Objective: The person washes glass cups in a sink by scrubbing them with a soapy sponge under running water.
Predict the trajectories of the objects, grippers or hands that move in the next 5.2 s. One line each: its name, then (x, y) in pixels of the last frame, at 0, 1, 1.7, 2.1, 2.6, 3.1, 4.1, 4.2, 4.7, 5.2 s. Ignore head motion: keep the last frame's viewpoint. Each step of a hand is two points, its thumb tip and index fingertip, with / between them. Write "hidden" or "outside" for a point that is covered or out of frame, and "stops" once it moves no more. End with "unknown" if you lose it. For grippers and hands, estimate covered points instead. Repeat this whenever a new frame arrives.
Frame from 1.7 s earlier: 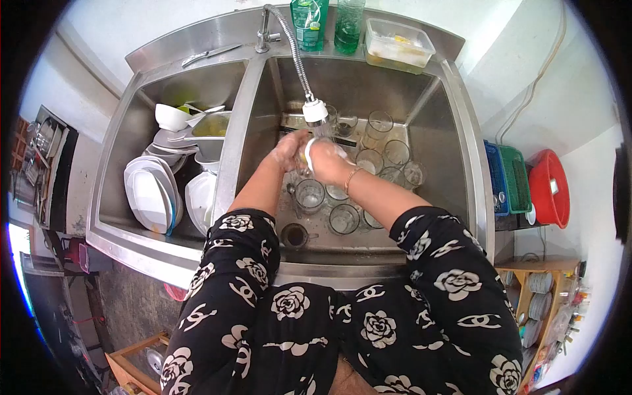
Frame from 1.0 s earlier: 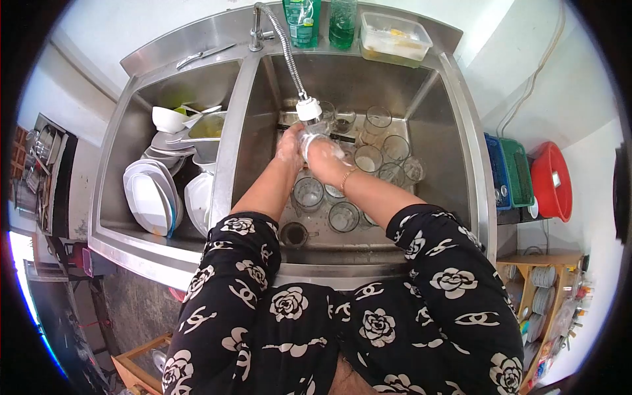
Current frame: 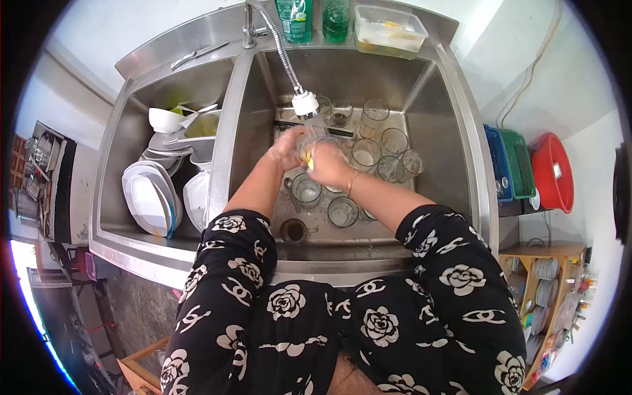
yellow sponge: (307, 157) (309, 168) (321, 127) (301, 139) (320, 139) (314, 128) (318, 127) (318, 125) (316, 140) (338, 137)
clear glass mug: (310, 148) (312, 153) (312, 140) (296, 147) (283, 139) (278, 146) (279, 157) (279, 156) (279, 170) (283, 164)
clear drinking glass: (322, 108) (322, 108) (322, 108) (322, 108) (322, 108) (322, 108) (317, 116) (317, 115) (328, 118) (337, 118)
left hand: (307, 130)/(320, 134) (309, 134)/(319, 140) (309, 119)/(319, 122) (323, 143)/(317, 133) (296, 148)/(274, 140) (293, 161)/(282, 158) (285, 173)/(284, 168) (285, 170)/(284, 165) (285, 174)/(284, 166) (294, 150)/(293, 146)
right hand: (311, 165)/(306, 154) (311, 173)/(307, 160) (309, 134)/(317, 123) (293, 140)/(303, 128) (327, 148)/(326, 142) (316, 133)/(314, 106) (325, 123)/(323, 121) (317, 118)/(322, 120) (321, 135)/(320, 135) (346, 141)/(342, 133)

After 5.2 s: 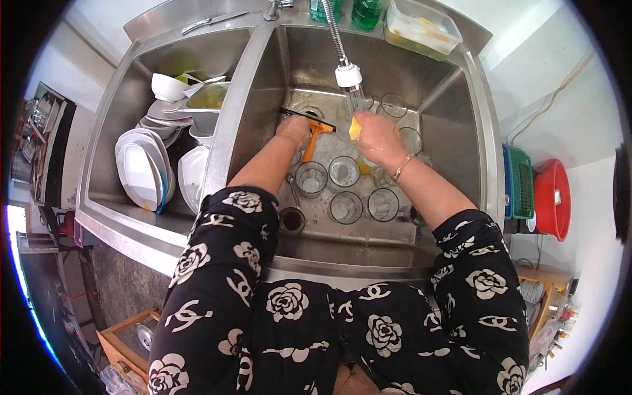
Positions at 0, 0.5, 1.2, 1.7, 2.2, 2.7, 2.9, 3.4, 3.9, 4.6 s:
yellow sponge: (354, 128) (359, 129) (369, 123) (367, 127) (364, 130) (360, 132) (359, 132) (356, 135) stops
clear drinking glass: (360, 109) (349, 109) (355, 108) (355, 110) (353, 114) (349, 115) stops
orange-handled squeegee: (314, 133) (318, 120) (327, 100) (331, 98) (334, 86) (333, 85) (332, 86) (317, 107) (306, 107) (323, 102)
left hand: (302, 135)/(302, 131) (317, 152)/(315, 140) (320, 96)/(317, 91) (331, 84)/(336, 78) (325, 77)/(335, 69) (323, 80)/(327, 77) (324, 79)/(327, 77) (317, 101)/(311, 96) (303, 134)/(301, 127) (305, 110)/(304, 109)
right hand: (362, 135)/(359, 125) (367, 133)/(361, 119) (372, 129)/(368, 116) (370, 134)/(367, 121) (370, 137)/(365, 123) (367, 139)/(361, 124) (366, 139)/(360, 125) (363, 139)/(357, 126) stops

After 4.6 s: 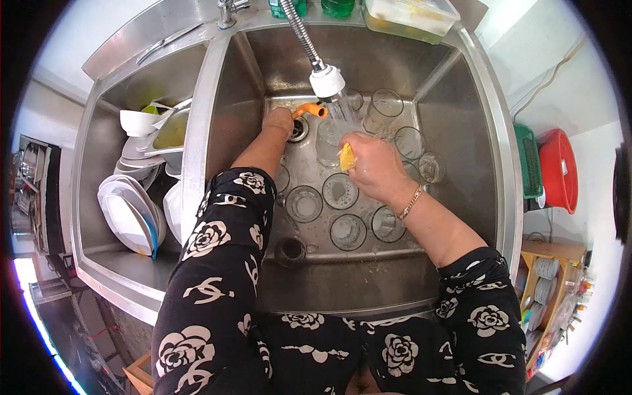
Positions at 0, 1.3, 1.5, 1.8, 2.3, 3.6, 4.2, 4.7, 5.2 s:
yellow sponge: (347, 158) (345, 161) (346, 161) (353, 160) (339, 176) (312, 204) (311, 169) (316, 203) (347, 179)
clear drinking glass: (332, 144) (330, 144) (334, 141) (327, 141) (315, 156) (318, 172) (324, 160) (326, 180) (335, 199)
orange-handled squeegee: (304, 111) (320, 109) stops
left hand: (286, 122)/(285, 121) (316, 139)/(306, 131) (321, 144)/(312, 137) (321, 112)/(318, 120) (316, 131)/(304, 131) (313, 140)/(320, 147) (312, 133)/(320, 139) (321, 152)/(326, 159) (344, 162)/(356, 174)
right hand: (356, 164)/(347, 148) (356, 165)/(347, 150) (359, 163)/(348, 148) (343, 147)/(347, 137) (333, 156)/(326, 157) (317, 195)/(310, 179) (302, 184)/(307, 166) (322, 201)/(319, 187) (333, 205)/(337, 187)

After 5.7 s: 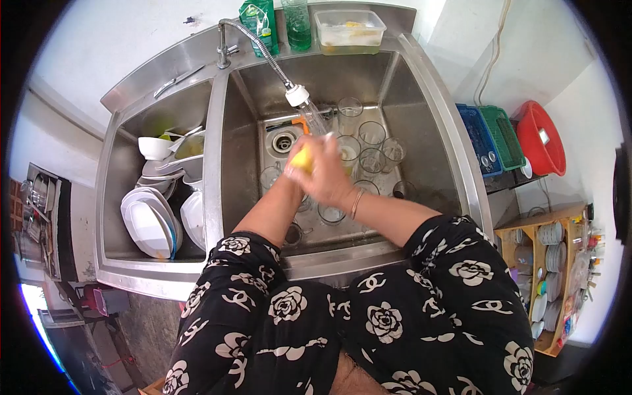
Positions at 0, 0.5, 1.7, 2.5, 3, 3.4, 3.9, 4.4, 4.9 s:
yellow sponge: (302, 158) (324, 126) (301, 149) (290, 170) (313, 150) (325, 148) (329, 146) (354, 109) (335, 139)
clear drinking glass: (309, 158) (318, 152) (306, 144) (301, 172) (306, 170) stops
tall clear glass: (348, 152) (348, 152) (348, 152) (348, 152) (348, 152) (345, 157) (345, 159) (328, 133) (291, 147)
left hand: (305, 132)/(322, 131) (314, 131)/(325, 131) (286, 141)/(292, 144) (275, 139)/(272, 143) (278, 142)/(277, 145) (295, 146)/(291, 148) (302, 149)/(299, 148) (303, 130)/(307, 141) (277, 130)/(279, 145)
right hand: (300, 161)/(314, 142) (316, 128)/(325, 122) (300, 158)/(304, 149) (304, 172)/(302, 168) (321, 154)/(322, 148) (332, 153)/(338, 147) (337, 153)/(340, 148) (342, 123)/(343, 115) (316, 130)/(316, 132)

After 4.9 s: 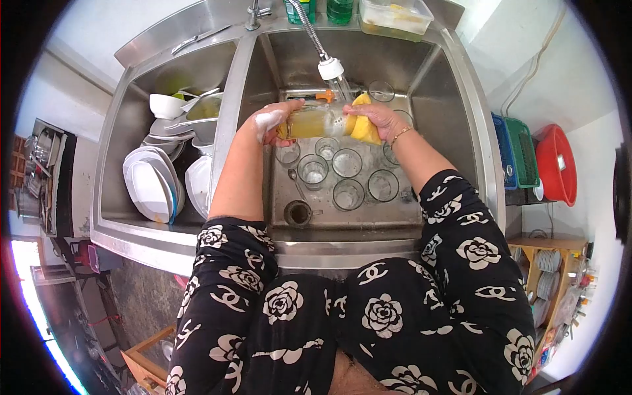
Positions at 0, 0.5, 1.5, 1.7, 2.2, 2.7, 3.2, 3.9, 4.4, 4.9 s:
yellow sponge: (364, 122) (349, 118) outside outside outside (377, 97) (341, 133) (314, 144) (307, 129) (319, 139)
tall clear glass: (316, 122) (313, 118) (344, 108) (347, 107) (344, 109) (340, 110) (334, 124) (322, 135) (316, 137) (324, 140)
left hand: (305, 103)/(303, 119) (293, 105)/(296, 108) (330, 102)/(343, 111) (332, 100)/(345, 108) (327, 106)/(341, 109) (323, 103)/(338, 105) (322, 104)/(329, 106) (321, 110)/(330, 118) (316, 111)/(324, 118) (323, 113)/(328, 120)
right hand: (346, 109)/(345, 111) (330, 117)/(336, 113) outside outside outside (374, 90)/(388, 74) (347, 137)/(341, 128) (313, 145)/(310, 133) (303, 135)/(299, 132) (310, 140)/(307, 134)

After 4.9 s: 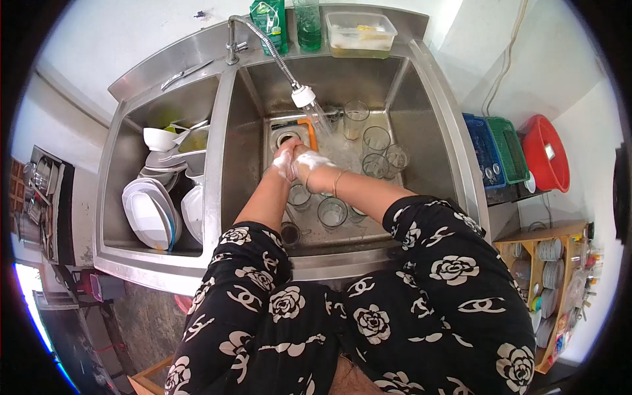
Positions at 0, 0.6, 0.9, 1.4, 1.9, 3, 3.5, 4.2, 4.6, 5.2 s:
yellow sponge: (299, 163) (294, 157) (296, 163) (303, 154) hidden (321, 148) (316, 156) (349, 130) (347, 137) (331, 130)
tall clear glass: (304, 163) (293, 156) (297, 156) (305, 155) (315, 168) (321, 145) (316, 154) (330, 152) (333, 160) (322, 150)
left hand: (301, 138)/(306, 144) (285, 134)/(293, 136) (287, 130)/(295, 132) (301, 133)/(309, 139) (302, 139)/(307, 147) (318, 135)/(332, 142) (313, 130)/(328, 134) (330, 136)/(346, 142) (337, 144)/(344, 146) (316, 124)/(326, 131)
right hand: (291, 165)/(288, 159) (301, 163)/(295, 155) (294, 172)/(291, 160) (296, 170)/(295, 152) (313, 185)/(302, 169) (319, 140)/(329, 131) (307, 168)/(307, 153) (327, 112)/(331, 114) (318, 129)/(327, 129) (330, 119)/(319, 132)

